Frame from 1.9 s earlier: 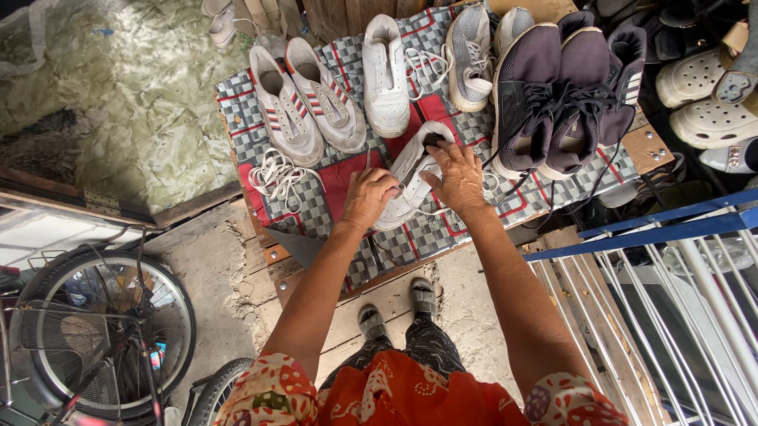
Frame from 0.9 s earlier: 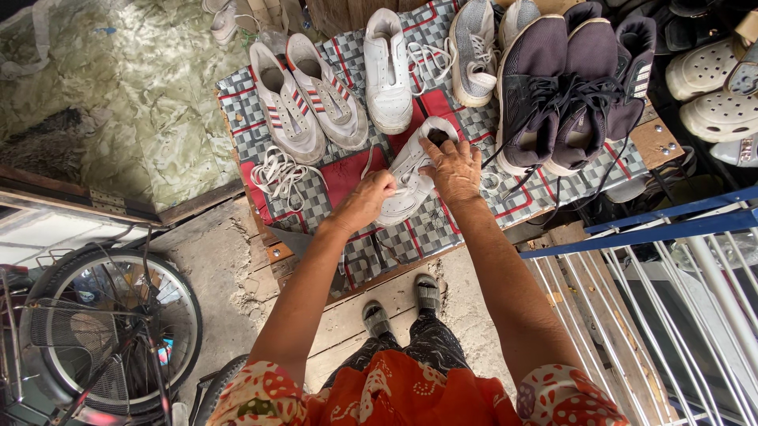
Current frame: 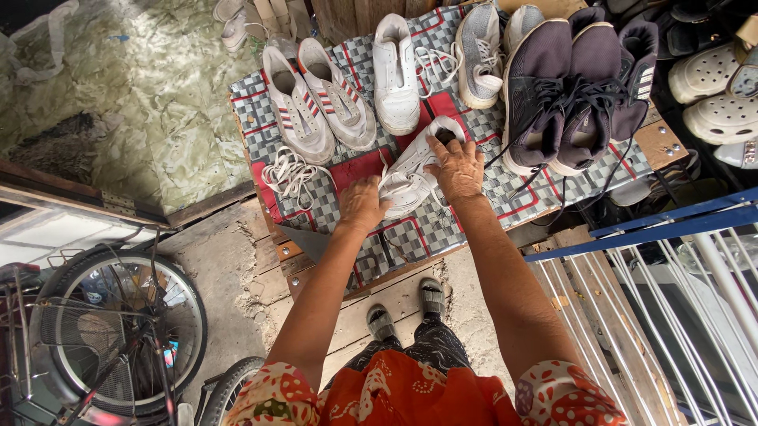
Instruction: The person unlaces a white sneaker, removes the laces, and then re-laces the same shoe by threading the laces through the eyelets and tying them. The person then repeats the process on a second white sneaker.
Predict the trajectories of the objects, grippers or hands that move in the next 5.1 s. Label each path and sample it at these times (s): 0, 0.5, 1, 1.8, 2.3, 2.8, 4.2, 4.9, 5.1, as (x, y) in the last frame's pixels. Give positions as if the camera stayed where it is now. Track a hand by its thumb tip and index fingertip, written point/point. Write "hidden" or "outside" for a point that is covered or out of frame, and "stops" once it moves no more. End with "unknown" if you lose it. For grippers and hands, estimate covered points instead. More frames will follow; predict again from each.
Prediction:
plain white sneaker: (417, 168) (415, 173) (413, 179) (420, 171) (421, 163) (425, 153) (421, 163) (431, 163) (431, 163)
white shoelace: (393, 186) (389, 185) (351, 188) (383, 190) (391, 176) (400, 181) (374, 180) (383, 164) (378, 159)
left hand: (391, 200)/(378, 178) (388, 188)/(390, 191) (348, 163)/(356, 171) (385, 188)/(388, 190) (397, 176)/(396, 183) (405, 186)/(403, 179) (382, 178)/(373, 175) (394, 163)/(386, 157) (389, 159)/(381, 156)
right hand: (427, 171)/(428, 138) (426, 171)/(429, 137) (427, 172)/(429, 138) (425, 171)/(430, 137) (425, 171)/(429, 137) (424, 172)/(428, 138) (428, 179)/(473, 152) (445, 163)/(457, 148) (450, 152)/(459, 141)

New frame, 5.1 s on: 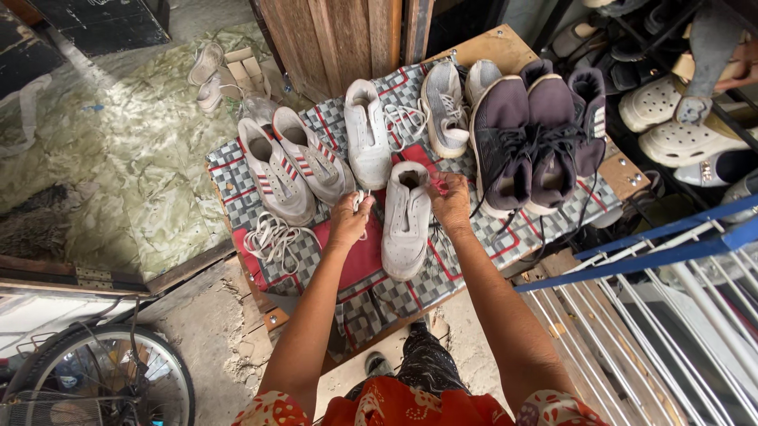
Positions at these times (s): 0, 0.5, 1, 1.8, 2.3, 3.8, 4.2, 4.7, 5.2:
plain white sneaker: (406, 220) (406, 220) (406, 220) (408, 188) (425, 150) (433, 162) stops
white shoelace: (359, 201) (385, 182) (399, 171) (403, 102) stops
white sneaker with red stripes: (314, 157) (314, 157) (314, 157) (314, 157) (314, 157) (314, 157) (307, 140) (324, 148) (353, 208)
left hand: (370, 198)/(362, 196) (386, 164)/(379, 163) (380, 179)/(381, 173) (389, 207)/(384, 199) (396, 179)/(389, 165) (327, 191)/(313, 181) (335, 196)/(315, 188) (337, 199)/(326, 189) (352, 236)/(344, 232)
right hand: (427, 187)/(434, 175) (421, 184)/(424, 174) (422, 184)/(424, 175) (408, 180)/(431, 170) (417, 145)/(443, 126) (356, 160)/(353, 135) (336, 171)/(342, 148) (349, 167)/(357, 152) (376, 215)/(384, 201)

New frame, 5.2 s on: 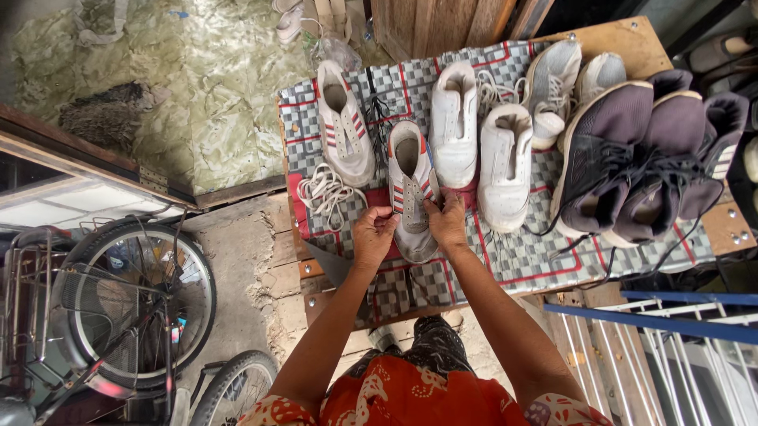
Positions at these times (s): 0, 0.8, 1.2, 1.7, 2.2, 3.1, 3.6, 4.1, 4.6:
white sneaker with red stripes: (412, 192) (422, 213) (422, 213) (422, 213) (422, 213) (422, 213) (422, 213) (424, 219) (426, 220)
long off-white shoelace: (328, 195) (328, 195) (346, 192) (451, 176) (457, 171) (467, 236) (447, 297) (445, 299) (449, 303)
left hand: (398, 217)/(390, 211) (333, 236)/(331, 227) (342, 214)/(333, 195) (388, 198)/(389, 203) (322, 161)/(326, 173) (382, 194)/(381, 195) (393, 240)/(390, 237) (421, 260)/(423, 247) (424, 257)/(426, 247)
right hand: (426, 203)/(438, 192) (370, 215)/(379, 204) (388, 185)/(390, 184) (528, 152)/(531, 155) (605, 167)/(606, 172) (595, 189)/(609, 186) (535, 205)/(543, 190) (442, 250)/(440, 242) (443, 253)/(445, 245)

